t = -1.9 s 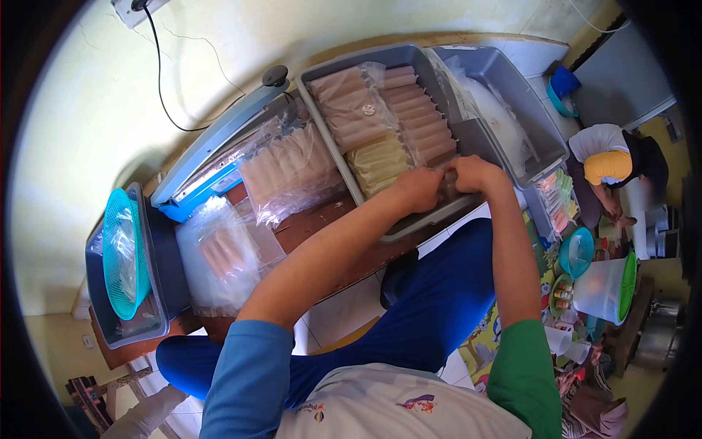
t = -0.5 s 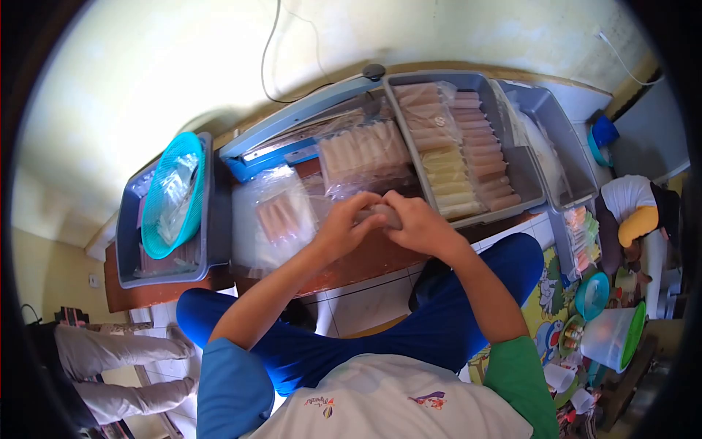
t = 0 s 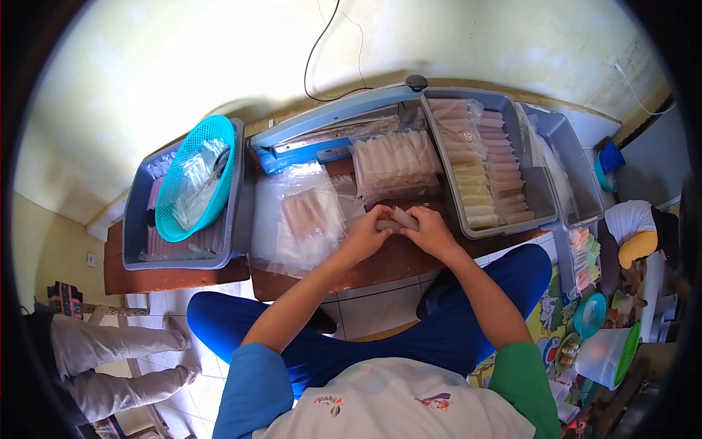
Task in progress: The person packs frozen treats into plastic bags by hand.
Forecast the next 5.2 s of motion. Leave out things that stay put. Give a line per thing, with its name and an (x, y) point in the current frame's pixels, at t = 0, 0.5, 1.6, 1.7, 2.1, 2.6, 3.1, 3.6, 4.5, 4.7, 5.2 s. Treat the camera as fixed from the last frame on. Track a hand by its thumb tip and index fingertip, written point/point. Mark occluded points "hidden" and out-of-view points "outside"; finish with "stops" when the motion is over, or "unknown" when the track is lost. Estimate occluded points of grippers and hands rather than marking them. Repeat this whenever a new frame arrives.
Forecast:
pinkish-brown ice pop: (388, 226) (394, 220) (355, 256) (356, 262) (340, 270) (334, 231) (325, 209) (318, 205) (323, 202) hidden hidden
pinkish-brown ice pop: (405, 218) (405, 209) (379, 250) (379, 250) (379, 250) (379, 250) (379, 250) (379, 250) (379, 250) (375, 249) (375, 263)
left hand: (392, 233)/(390, 215) (390, 226)/(391, 203) (333, 248)/(331, 233) (333, 247)/(330, 238) (335, 234)/(327, 232) (330, 230)/(325, 228) (335, 232)/(329, 233) (332, 233)/(327, 233) (337, 240)/(337, 233) (343, 246)/(346, 235) (335, 240)/(338, 232)
right hand: (402, 233)/(407, 218) (409, 220)/(406, 201) (376, 267)/(365, 261) (376, 275)/(360, 267) (355, 285)/(332, 267) (335, 244)/(327, 225) (335, 225)/(329, 205) (335, 228)/(326, 202) (351, 253)/(346, 246) (389, 254)/(388, 242) (401, 270)/(398, 257)

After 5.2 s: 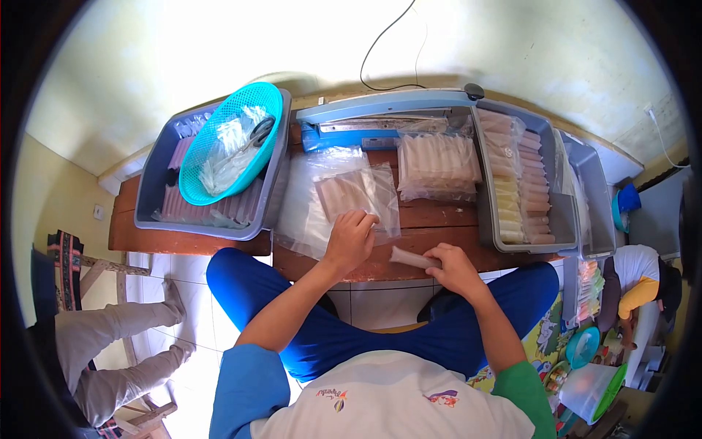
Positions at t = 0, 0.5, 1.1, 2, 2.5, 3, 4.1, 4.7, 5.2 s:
pinkish-brown ice pop: (414, 259) (385, 236) (377, 210) (370, 196) (367, 193) (361, 192) hidden hidden hidden
left hand: (371, 230)/(376, 223) (374, 225)/(373, 221) (376, 226)/(375, 222) (378, 227)/(375, 225) (377, 226)/(375, 225) (377, 228)/(375, 226) (369, 238)/(383, 224) (418, 242)/(421, 224) (517, 226)/(522, 214)
right hand: (430, 270)/(429, 257) (393, 251)/(397, 240) (384, 232)/(390, 229) (389, 222)/(378, 183) (383, 217)/(377, 180) (377, 211)/(371, 182) (395, 227)/(384, 206) (439, 235)/(437, 219) (545, 222)/(541, 219)

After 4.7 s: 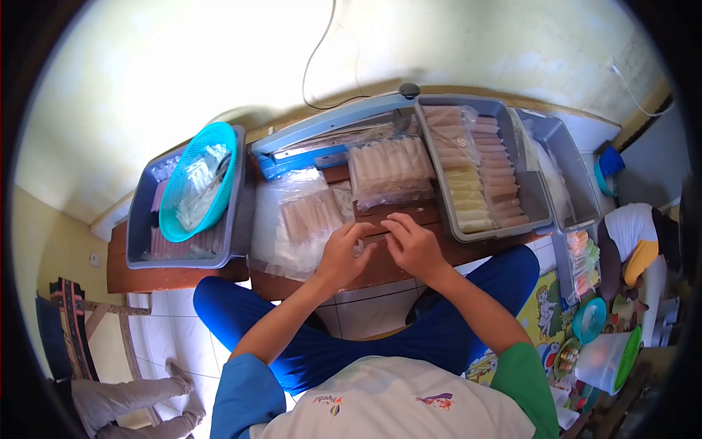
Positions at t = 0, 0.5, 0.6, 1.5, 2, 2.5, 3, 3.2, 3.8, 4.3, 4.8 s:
pinkish-brown ice pop: hidden hidden hidden (505, 208) (500, 200) (384, 226) (374, 244) (357, 264) (347, 237) (341, 220) (342, 210)
left hand: (372, 247)/(372, 230) (475, 214)/(478, 200) (487, 209)/(490, 199) (499, 223)/(498, 212) (488, 198)/(493, 185) (370, 232)/(373, 215) (338, 248)/(339, 224) (336, 240)/(334, 229) (341, 236)/(338, 233) (348, 242)/(345, 239) (349, 244)/(346, 242)
right hand: (391, 237)/(386, 222) (510, 203)/(506, 201) (509, 209)/(505, 208) (506, 211)/(509, 213) (510, 195)/(508, 193) (405, 238)/(404, 221) (390, 254)/(390, 244) (375, 274)/(377, 262) (348, 247)/(352, 247) (353, 250)/(357, 228) (355, 236)/(348, 207)

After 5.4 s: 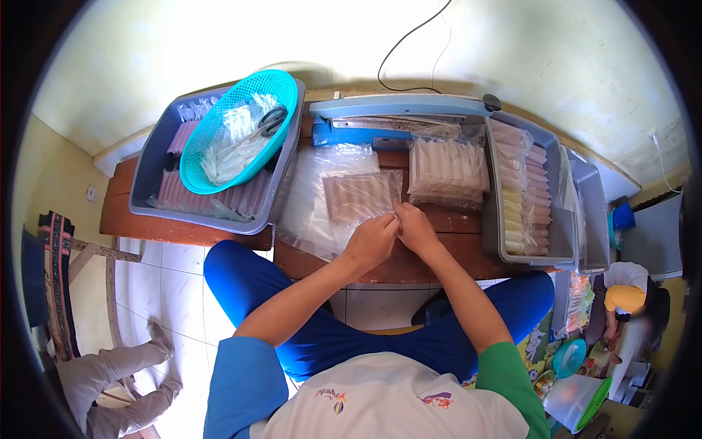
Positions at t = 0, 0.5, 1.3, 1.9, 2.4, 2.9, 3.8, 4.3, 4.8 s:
pinkish-brown ice pop: hidden hidden hidden hidden (537, 222) (539, 224) (460, 223) (419, 213) (420, 219)
left hand: (395, 232)/(393, 231) (394, 234)/(395, 231) (452, 235)/(452, 228) (542, 231)/(543, 227) (529, 227)/(530, 216) (531, 233)/(526, 221) (440, 222)/(436, 211) (398, 212)/(395, 205) (398, 222)/(391, 198)
right hand: (396, 225)/(394, 199) (395, 225)/(395, 200) (475, 233)/(476, 225) (545, 234)/(542, 227) (542, 230)/(541, 215) (545, 231)/(544, 220) (474, 233)/(475, 215) (442, 209)/(441, 208) (433, 230)/(427, 220)

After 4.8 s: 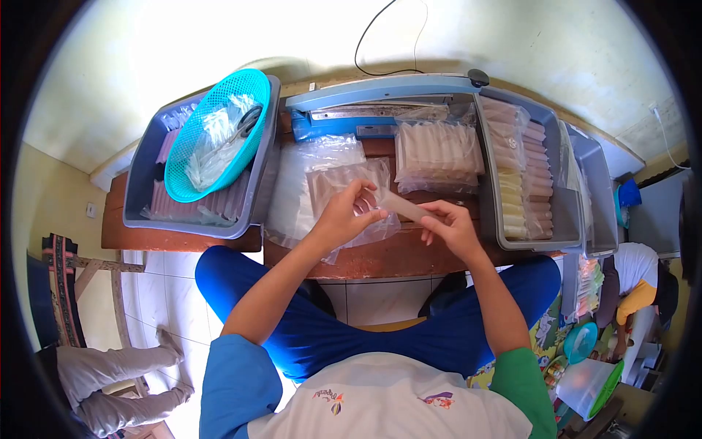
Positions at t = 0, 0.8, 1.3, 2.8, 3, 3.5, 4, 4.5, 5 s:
pinkish-brown ice pop: (407, 209) (387, 249) (391, 228) (387, 203) (387, 200) (383, 193) hidden hidden hidden
left hand: (384, 214)/(375, 189) (375, 218)/(374, 210) (377, 222)/(379, 215) (382, 232)/(382, 227) (383, 232)/(382, 229) (381, 233)/(382, 228) (372, 220)/(379, 198) (370, 212)/(377, 194) (360, 217)/(364, 187)
right hand: (422, 220)/(416, 209) (407, 259)/(402, 247) (391, 243)/(395, 238) (392, 233)/(394, 219) (393, 229)/(394, 212) (392, 216)/(391, 204) (389, 208)/(388, 190) (391, 205)/(387, 192) (376, 211)/(379, 182)

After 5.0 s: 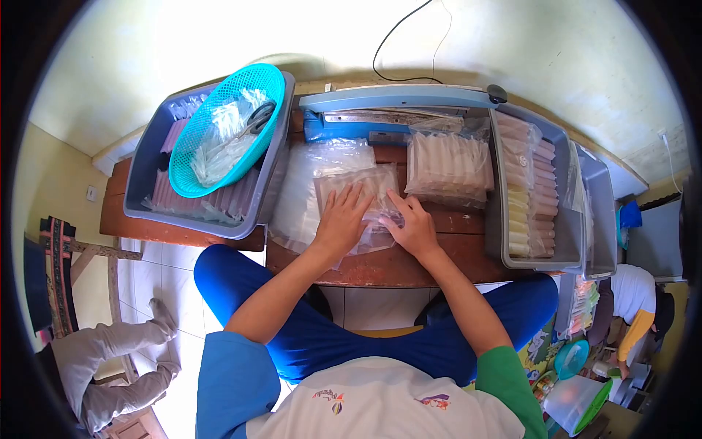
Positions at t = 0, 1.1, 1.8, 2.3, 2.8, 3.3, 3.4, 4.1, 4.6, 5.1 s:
left hand: (367, 224)/(373, 195) (337, 215)/(340, 190) (339, 215)/(334, 194) (333, 221)/(336, 196) (330, 220)/(337, 198) (330, 221)/(338, 199) (331, 230)/(342, 201) (320, 249)/(320, 236) (316, 253)/(322, 241) (325, 242)/(327, 234)
right hand: (384, 219)/(390, 190) (383, 216)/(388, 193) (384, 215)/(389, 193) (385, 215)/(389, 194) (384, 216)/(389, 195) (389, 216)/(391, 197) (393, 220)/(392, 199) (403, 239)/(400, 229) (412, 242)/(405, 232) (407, 233)/(402, 225)

